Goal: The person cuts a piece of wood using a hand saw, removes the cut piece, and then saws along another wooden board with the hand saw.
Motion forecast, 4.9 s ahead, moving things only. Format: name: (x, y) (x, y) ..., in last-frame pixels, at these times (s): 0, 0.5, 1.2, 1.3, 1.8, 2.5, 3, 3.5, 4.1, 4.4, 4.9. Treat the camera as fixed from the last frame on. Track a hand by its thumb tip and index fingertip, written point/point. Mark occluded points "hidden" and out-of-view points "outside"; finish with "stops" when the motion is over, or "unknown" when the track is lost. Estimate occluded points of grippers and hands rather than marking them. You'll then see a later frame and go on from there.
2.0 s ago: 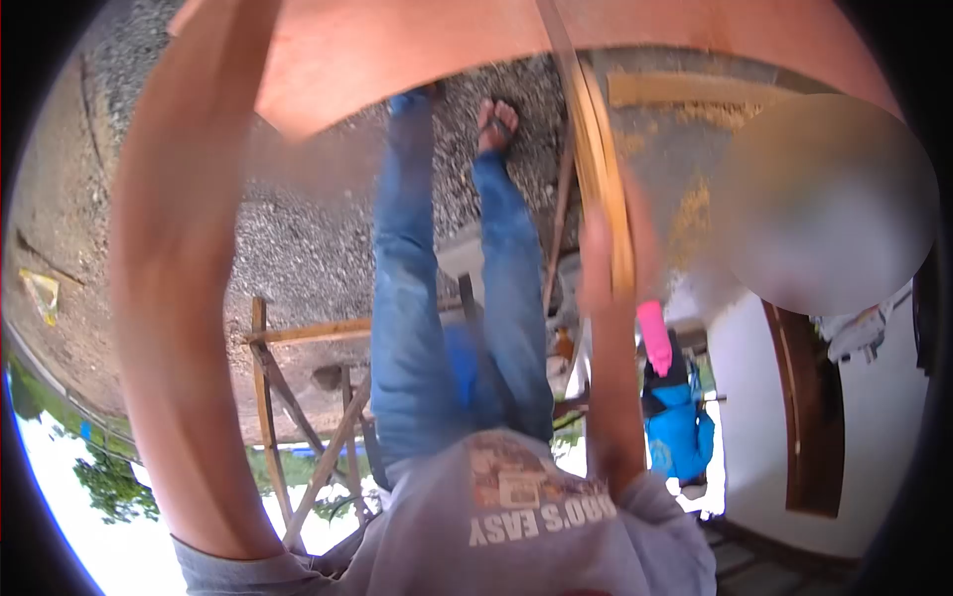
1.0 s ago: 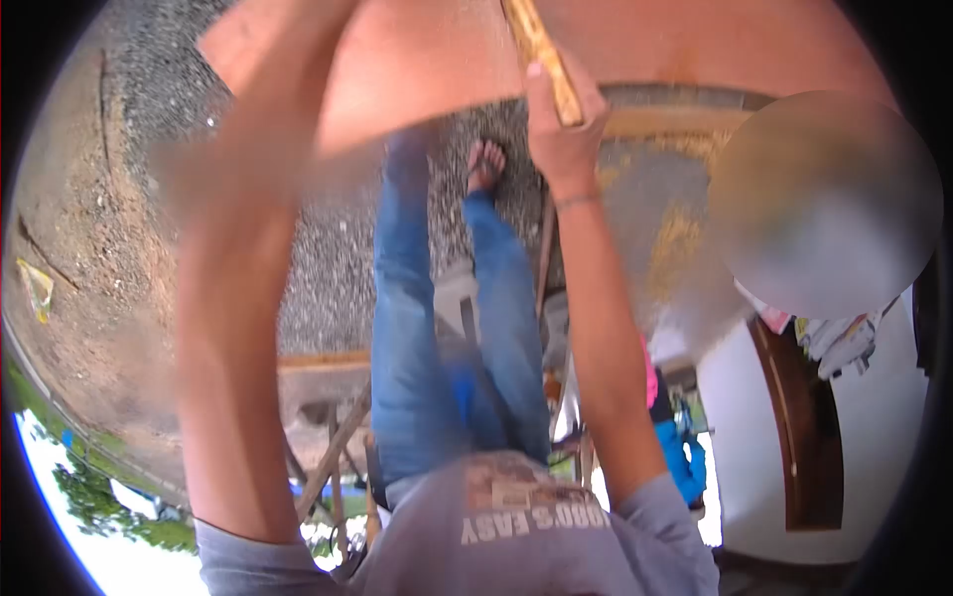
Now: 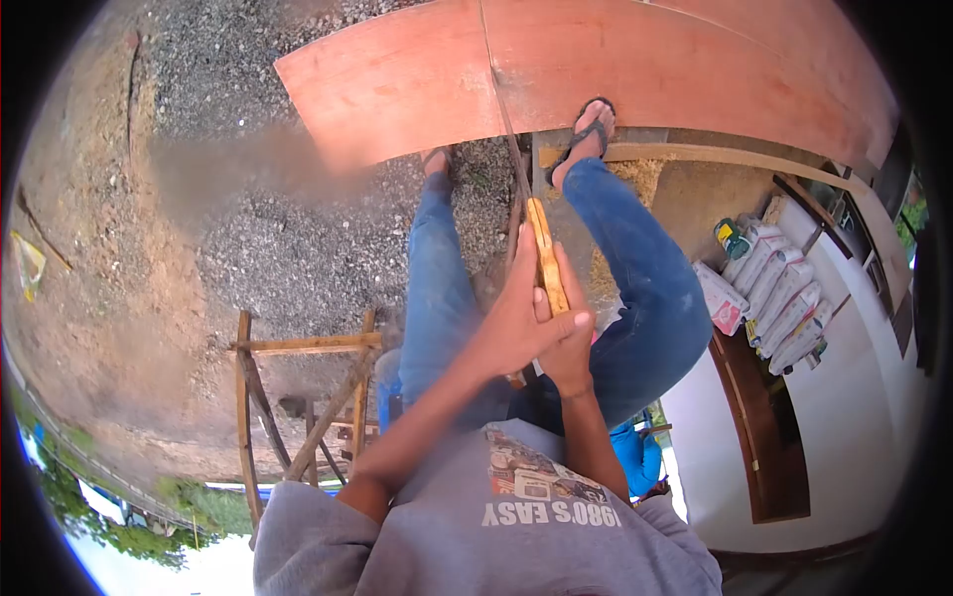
hand saw with wooden handle: (535, 212) (521, 131) (536, 213) (532, 181) (510, 125) (539, 215) (525, 176) (511, 124) (513, 124) (520, 152) (513, 130)
left hand: (573, 301)/(526, 223) (573, 219)/(528, 175) (565, 282)/(529, 237) (558, 245)/(526, 206) (539, 195)/(515, 167) (562, 273)/(533, 236) (547, 247)/(525, 212) (537, 186)/(514, 161) (534, 176)/(518, 154) (540, 215)/(523, 186) (531, 188)/(520, 163)
right hand: (534, 291)/(556, 246) (525, 190)/(539, 156) (535, 260)/(551, 229) (530, 230)/(540, 206) (513, 187)/(519, 169) (535, 259)/(551, 227) (525, 230)/(534, 203) (515, 186)/(523, 163) (516, 177)/(524, 150) (520, 211)/(529, 181) (516, 192)/(526, 162)

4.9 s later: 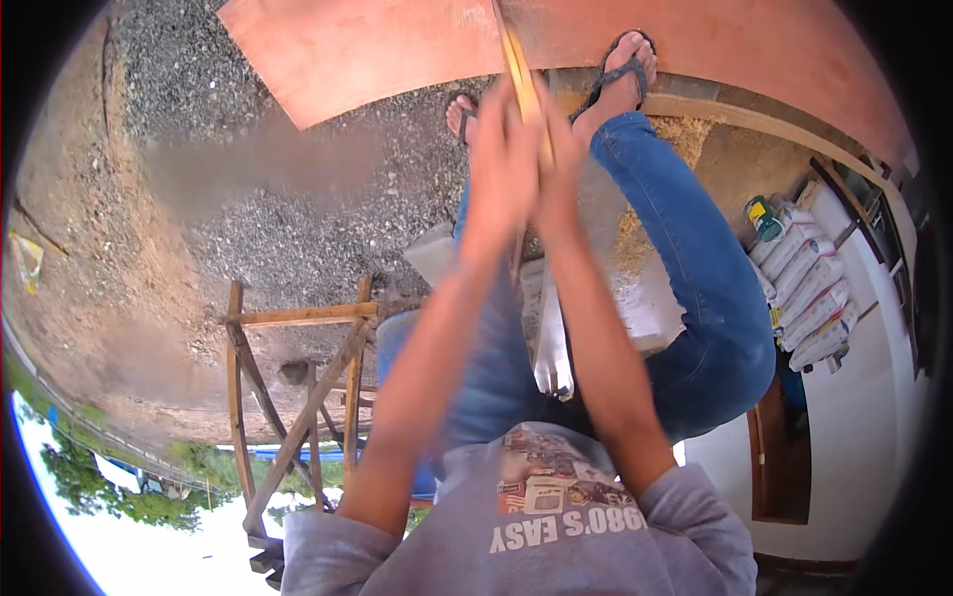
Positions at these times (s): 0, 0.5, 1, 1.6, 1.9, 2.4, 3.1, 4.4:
hand saw with wooden handle: (512, 51) (514, 28) (514, 24) (529, 99) (514, 42) (506, 32) (549, 209) (528, 83)
left hand: (540, 136)/(524, 100) (540, 104)/(526, 78) (530, 79)/(517, 60) (547, 168)/(528, 129) (534, 118)/(515, 88) (526, 118)/(516, 88) (559, 284)/(539, 232) (536, 153)/(524, 121)
right hand: (517, 142)/(533, 99) (522, 119)/(533, 81) (513, 101)/(523, 61) (530, 183)/(541, 138) (516, 131)/(529, 89) (516, 123)/(526, 84) (545, 277)/(566, 226) (524, 170)/(546, 122)

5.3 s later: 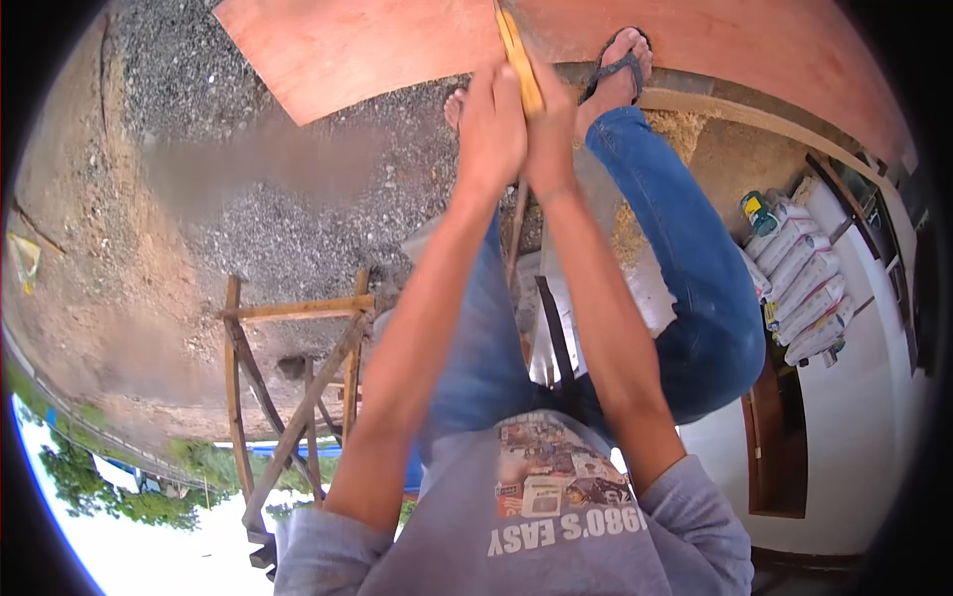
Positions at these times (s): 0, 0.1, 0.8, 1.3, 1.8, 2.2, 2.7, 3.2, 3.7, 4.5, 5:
hand saw with wooden handle: (509, 33) (534, 125) (527, 83) (515, 61) (510, 46) (534, 148) (525, 140) (523, 95) (519, 81) (557, 221) (552, 230)
left hand: (518, 101)/(514, 85) (547, 214)/(534, 166) (574, 174)/(528, 130) (557, 154)/(514, 115) (548, 131)/(510, 96) (565, 248)/(526, 190) (550, 215)/(521, 167) (545, 172)/(524, 143) (529, 149)/(519, 133) (566, 300)/(539, 239) (558, 314)/(533, 254)
right hand: (509, 113)/(526, 71) (532, 205)/(556, 157) (525, 178)/(544, 143) (515, 147)/(538, 106) (514, 137)/(529, 106) (526, 212)/(551, 169) (527, 215)/(544, 172) (522, 185)/(543, 141) (514, 170)/(536, 122) (558, 296)/(574, 249) (545, 298)/(568, 246)

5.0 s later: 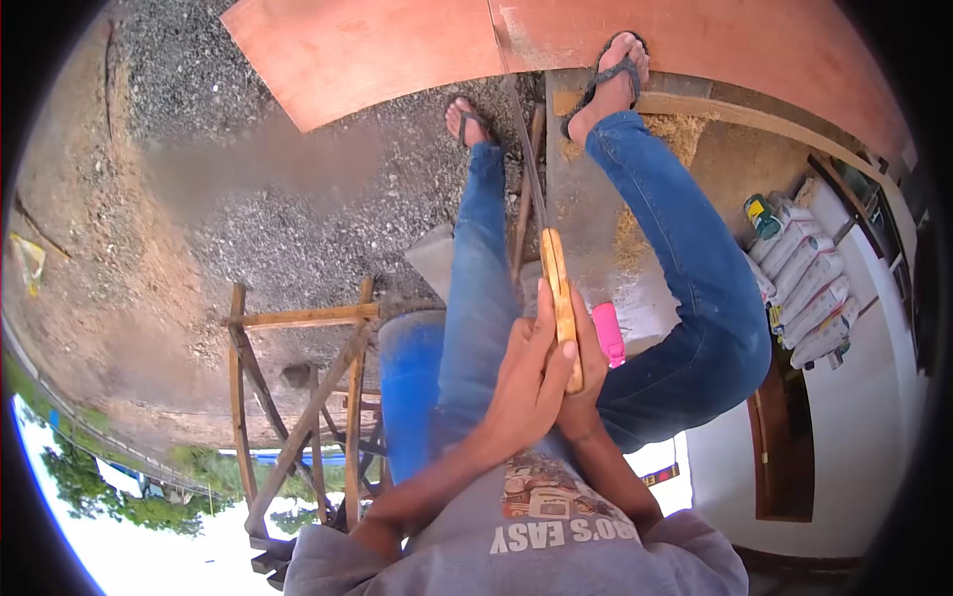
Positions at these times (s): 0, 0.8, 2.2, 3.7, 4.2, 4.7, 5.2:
hand saw with wooden handle: (549, 235) (510, 73) (507, 53) (506, 69) (507, 70) (509, 72) (510, 96)
left hand: (557, 320)/(531, 260) (543, 152)/(513, 109) (530, 99)/(528, 95) (521, 124)/(520, 125) (520, 128)/(517, 128) (522, 118)/(518, 119) (522, 153)/(511, 135)
right hand: (544, 303)/(566, 251) (513, 146)/(521, 118) (505, 134)/(522, 93) (504, 149)/(522, 106) (504, 150)/(517, 112) (510, 150)/(525, 111) (509, 172)/(531, 128)

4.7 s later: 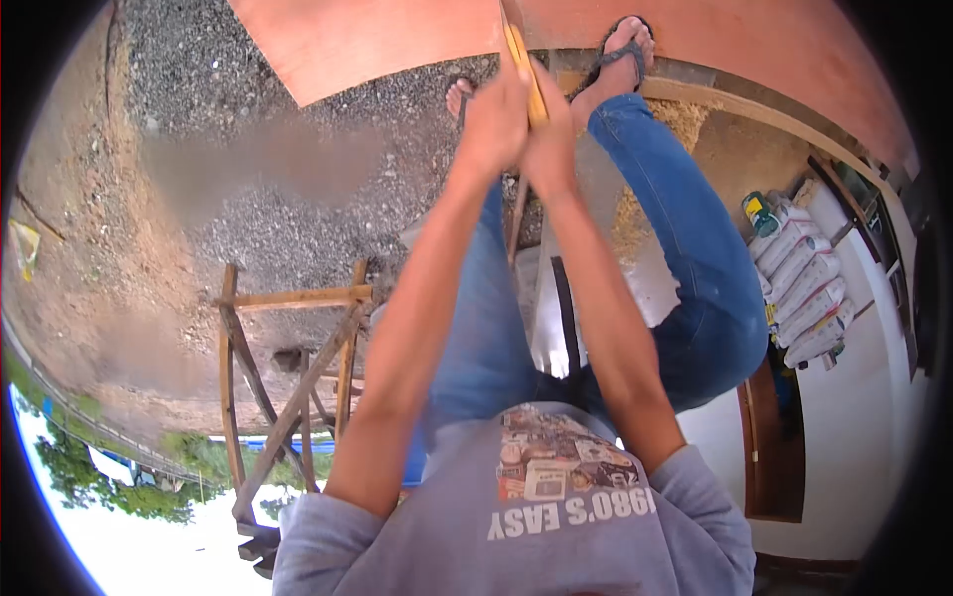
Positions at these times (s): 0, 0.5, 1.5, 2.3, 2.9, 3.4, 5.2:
hand saw with wooden handle: (515, 42) (515, 65) (525, 84) (518, 66) (515, 65) (521, 85) hidden
left hand: (527, 85)/(522, 89) (526, 120)/(515, 106) (554, 164)/(517, 119) (543, 147)/(513, 102) (536, 127)/(513, 91) (539, 156)/(518, 121) unknown
right hand: (513, 118)/(530, 81) (511, 140)/(535, 96) (525, 173)/(539, 131) (522, 155)/(537, 114) (520, 140)/(535, 97) (522, 165)/(541, 124) unknown

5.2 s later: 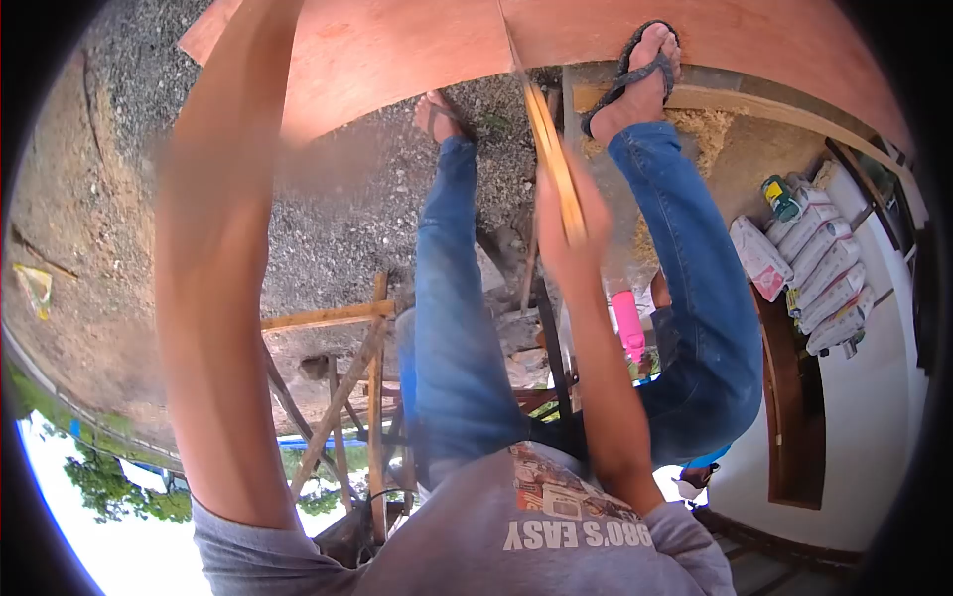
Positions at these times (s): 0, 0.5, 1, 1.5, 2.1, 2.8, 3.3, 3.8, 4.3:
hand saw with wooden handle: hidden hidden (522, 68) (521, 73) (557, 159) (578, 242) (555, 166) (548, 163) (555, 268)

